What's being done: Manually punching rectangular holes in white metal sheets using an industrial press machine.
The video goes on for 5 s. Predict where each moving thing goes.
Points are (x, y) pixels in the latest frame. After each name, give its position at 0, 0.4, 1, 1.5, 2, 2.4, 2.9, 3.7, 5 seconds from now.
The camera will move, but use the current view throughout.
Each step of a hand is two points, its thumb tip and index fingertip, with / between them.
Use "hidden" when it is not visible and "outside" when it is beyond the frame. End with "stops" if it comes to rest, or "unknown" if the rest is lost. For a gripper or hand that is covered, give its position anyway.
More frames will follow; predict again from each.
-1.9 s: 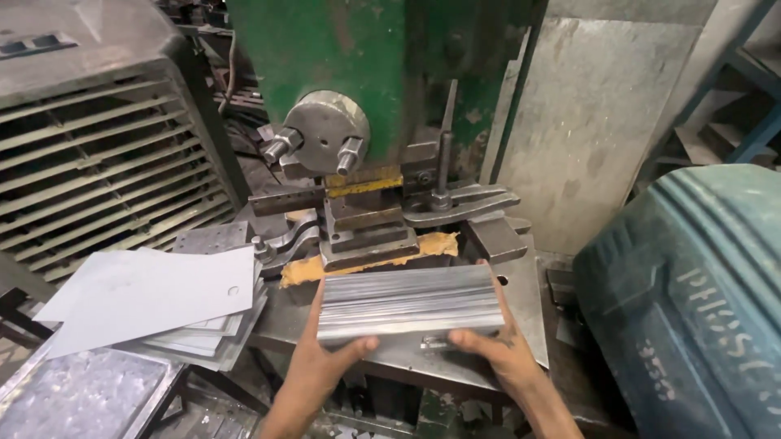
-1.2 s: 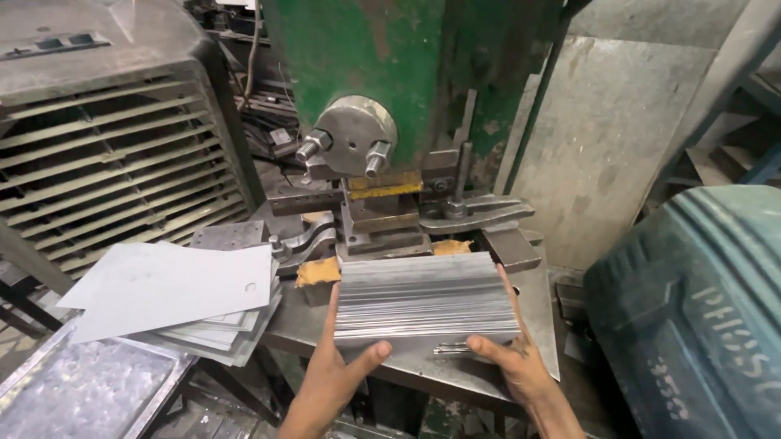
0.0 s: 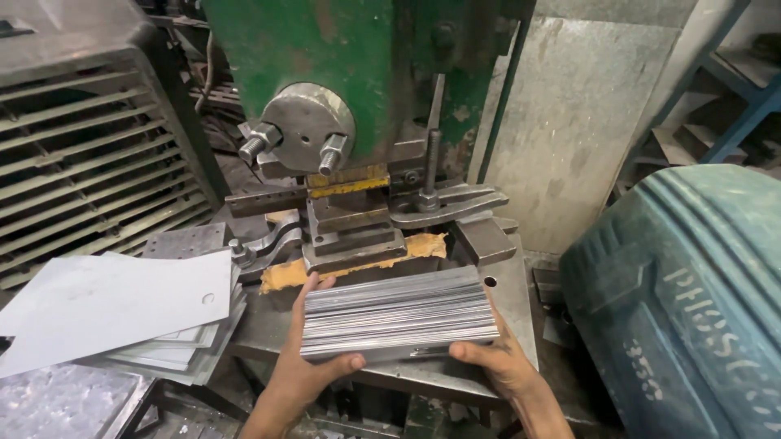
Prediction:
stack of punched white metal sheets: (398, 316) (399, 321) (363, 365) (363, 368) (364, 355) (361, 347) (342, 345) (382, 329) (380, 321)
left hand: (362, 357)/(316, 276) (370, 345)/(335, 310) (325, 395)/(321, 368) (315, 357)/(341, 382) (316, 341)/(324, 347) (301, 335)/(309, 344) (277, 326)/(308, 340) (282, 349)/(252, 366) (346, 384)/(285, 337)
right hand: (454, 347)/(458, 281) (444, 336)/(458, 286) (371, 310)/(400, 258) (427, 332)/(439, 309) (412, 357)/(453, 316) (422, 357)/(452, 317) (418, 304)/(402, 292) (463, 327)/(483, 297) (425, 359)/(467, 275)

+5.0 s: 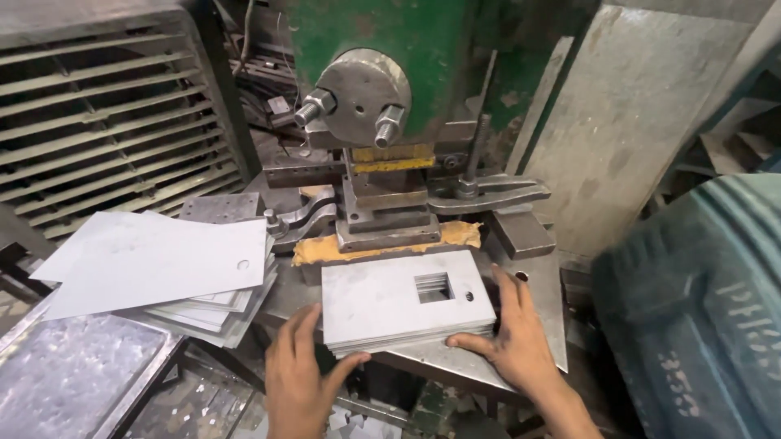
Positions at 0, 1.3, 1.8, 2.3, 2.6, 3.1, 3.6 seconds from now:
left hand: (366, 359)/(310, 307) (348, 296)/(323, 292) (377, 352)/(321, 281) (373, 347)/(326, 290) (341, 304)/(338, 298) (334, 303)/(326, 293) (309, 300)/(324, 301)
right hand: (447, 344)/(497, 263) (471, 314)/(487, 272) (450, 340)/(480, 271) (466, 331)/(497, 282) (467, 320)/(484, 291) (467, 325)/(498, 290) (465, 345)/(497, 290)

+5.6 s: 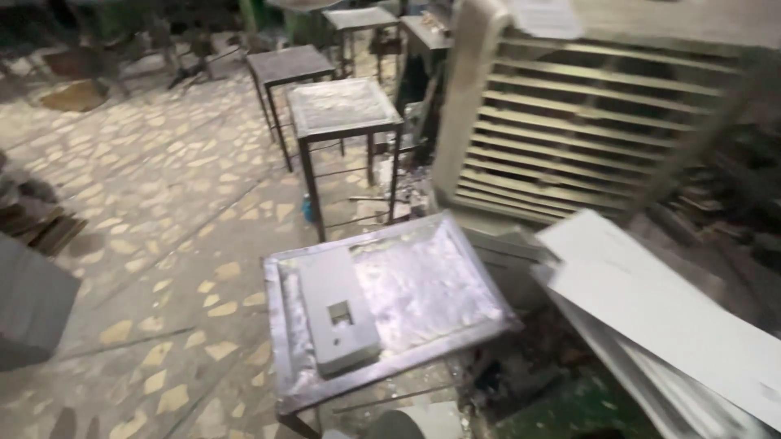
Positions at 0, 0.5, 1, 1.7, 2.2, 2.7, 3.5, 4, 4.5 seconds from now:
small stack of punched white metal sheets: hidden (355, 351) (315, 327) (253, 317) (234, 338) (213, 337) (219, 327) (90, 430) hidden

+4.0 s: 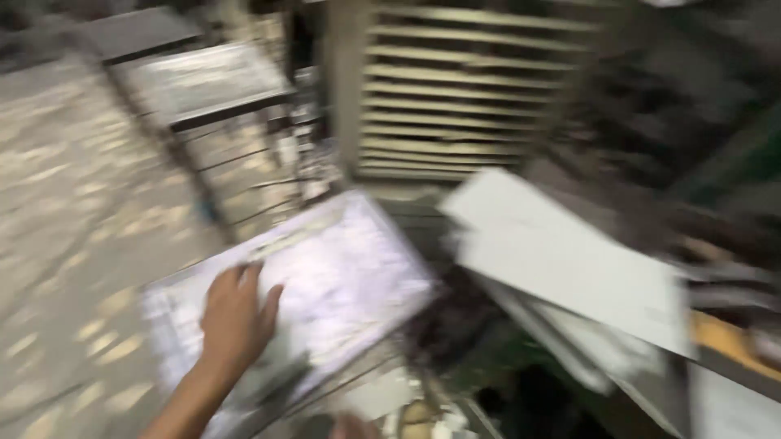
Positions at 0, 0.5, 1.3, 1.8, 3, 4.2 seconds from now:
stack of punched white metal sheets: (742, 407) (742, 407) (344, 320) (337, 335) (458, 387) (389, 289)
small stack of punched white metal sheets: (238, 335) hidden hidden hidden (371, 266) hidden
right hand: (426, 419)/(404, 400) (520, 320)/(522, 305) (414, 361)/(447, 335) (449, 329)/(411, 335) (495, 393)/(484, 404) (454, 285)/(427, 290)

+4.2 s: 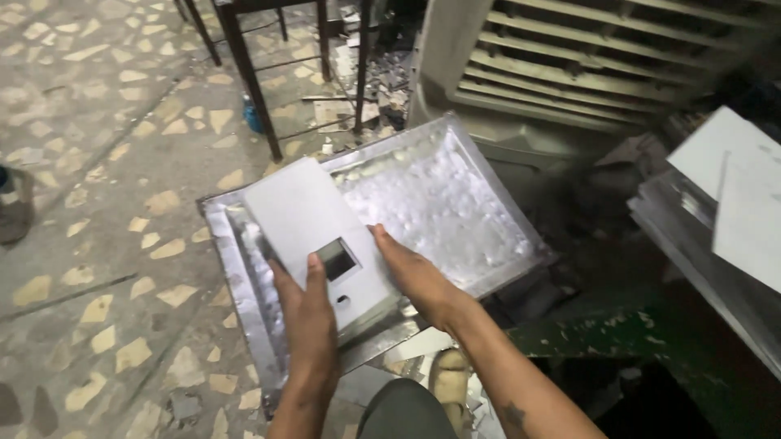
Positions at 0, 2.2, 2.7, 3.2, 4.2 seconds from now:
white metal sheet: (752, 219) (761, 342) outside outside outside
left hand: (313, 256)/(272, 256) (620, 272)/(568, 284) outside outside outside
right hand: (382, 229)/(360, 241) outside outside outside outside

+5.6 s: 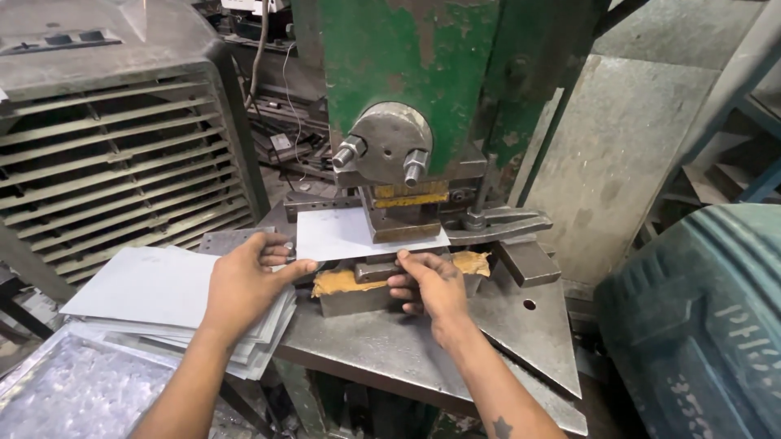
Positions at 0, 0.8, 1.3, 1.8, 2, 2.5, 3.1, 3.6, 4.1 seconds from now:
white metal sheet: (369, 233) (372, 255) (401, 338) (392, 353) stops
white metal sheet: (153, 287) (153, 287) (153, 287) (274, 312) (319, 306) (358, 236) stops
left hand: (314, 268)/(281, 245) (293, 248)/(289, 249) (224, 218)/(246, 227) (282, 257)/(264, 250) (290, 262)/(270, 249) (287, 254)/(270, 248) (304, 264)/(279, 244) (310, 267)/(266, 237) (308, 267)/(266, 241)
right hand: (402, 254)/(400, 267) (410, 249)/(403, 259) (432, 344)/(427, 350) (353, 358)/(354, 346) (387, 330)/(386, 328) (408, 258)/(404, 259) (407, 251)/(406, 264) stops

